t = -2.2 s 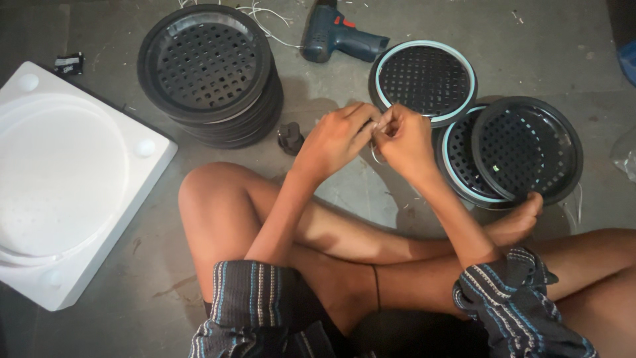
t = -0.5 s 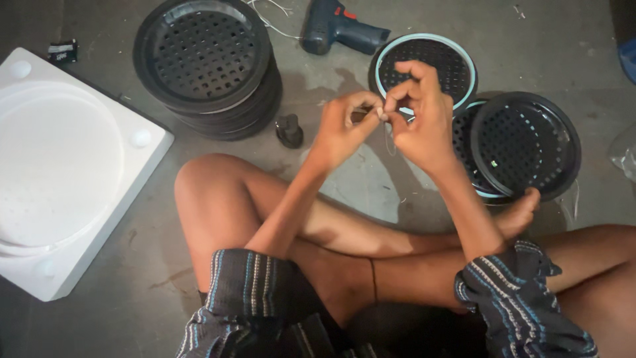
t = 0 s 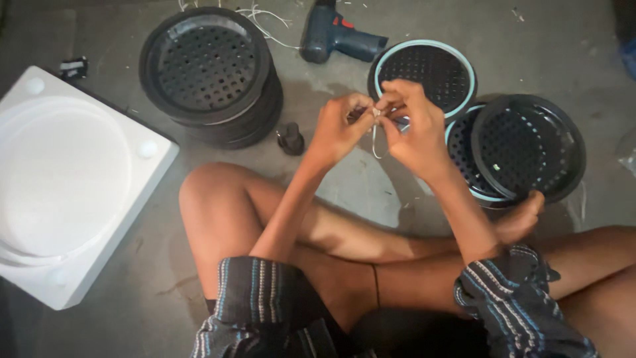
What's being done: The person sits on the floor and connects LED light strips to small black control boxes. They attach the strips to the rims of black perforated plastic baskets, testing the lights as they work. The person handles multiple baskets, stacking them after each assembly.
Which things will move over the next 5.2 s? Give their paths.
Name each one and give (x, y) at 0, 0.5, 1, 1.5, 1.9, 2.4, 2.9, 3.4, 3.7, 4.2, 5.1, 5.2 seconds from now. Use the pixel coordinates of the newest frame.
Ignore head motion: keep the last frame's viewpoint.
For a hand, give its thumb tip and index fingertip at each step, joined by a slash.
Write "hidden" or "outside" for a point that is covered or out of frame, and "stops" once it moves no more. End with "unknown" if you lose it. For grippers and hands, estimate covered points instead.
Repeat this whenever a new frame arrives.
thin white wire: (375, 137) (384, 122) (385, 121) (388, 107) (391, 115) (395, 124) (399, 132) (383, 129) (396, 134) (402, 149) (396, 115) (395, 114)
left hand: (375, 111)/(374, 109) (378, 104)/(378, 103) (385, 105)/(385, 115) (388, 109)/(391, 109) (374, 106)/(373, 118) (366, 103)/(369, 117) (394, 104)/(403, 103) (390, 98)/(392, 101) (390, 105)/(393, 103) (387, 122)/(384, 108) (393, 126)/(392, 111) (394, 123)/(390, 115)
right hand: (380, 117)/(388, 83) (404, 111)/(396, 86) (396, 106)/(394, 96) (392, 119)/(395, 109) (379, 124)/(383, 117) (385, 118)/(388, 118) (446, 89)/(437, 87) (395, 106)/(399, 99) (395, 109)/(398, 100) (396, 110)/(392, 113) (399, 122)/(398, 117) (397, 120)/(399, 116)

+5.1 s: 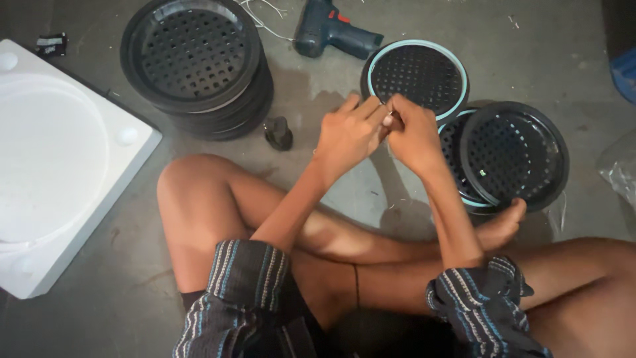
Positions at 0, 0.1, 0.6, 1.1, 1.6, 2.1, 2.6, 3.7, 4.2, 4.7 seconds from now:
thin white wire: (389, 113) (388, 113) (379, 105) hidden hidden hidden (412, 118) (399, 103) stops
small black control box: (277, 133) (277, 133) (277, 133) (277, 133) (277, 133) (277, 133) (277, 133) (357, 111) (357, 102) (361, 104)
left hand: (385, 124)/(386, 109) (387, 120)/(383, 112) (379, 114)/(374, 110) (377, 112)/(373, 98) (392, 110)/(386, 106) (354, 92)/(352, 93) (351, 89)/(335, 97) (368, 127)/(358, 95) (375, 118)/(364, 84) (377, 119)/(371, 86)
right hand: (392, 121)/(391, 115) (390, 118)/(391, 115) (389, 105)/(389, 102) (383, 107)/(380, 119) (399, 88)/(396, 103) (406, 84)/(410, 84) (432, 75)/(424, 83) (388, 100)/(390, 101) (389, 99)/(393, 98) (391, 101)/(396, 98)

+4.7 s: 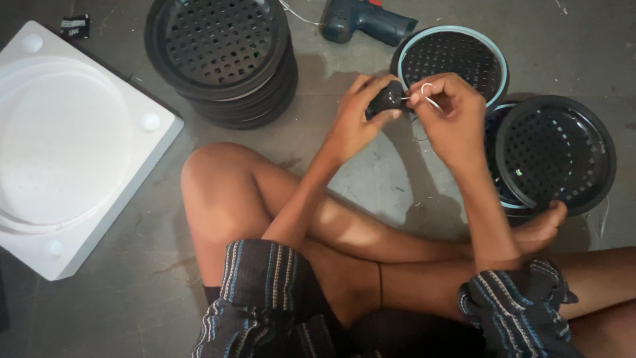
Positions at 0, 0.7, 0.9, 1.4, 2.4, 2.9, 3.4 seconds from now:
thin white wire: (428, 98) (416, 110) (417, 114) (413, 119) (419, 136) (419, 137) (424, 129)
small black control box: (386, 100) (387, 98) (386, 98) (386, 101) (401, 108) (402, 109) (388, 102)
left hand: (399, 115)/(395, 80) (396, 97)/(389, 90) (396, 96)/(389, 89) (395, 103)/(388, 93) (404, 127)/(395, 91) (405, 128)/(393, 94) (404, 107)/(387, 89)
right hand: (416, 97)/(421, 93) (419, 90)/(420, 87) (435, 82)/(428, 76) (418, 106)/(416, 99) (415, 114)/(430, 91) (416, 113)/(429, 92) (433, 96)/(447, 78)

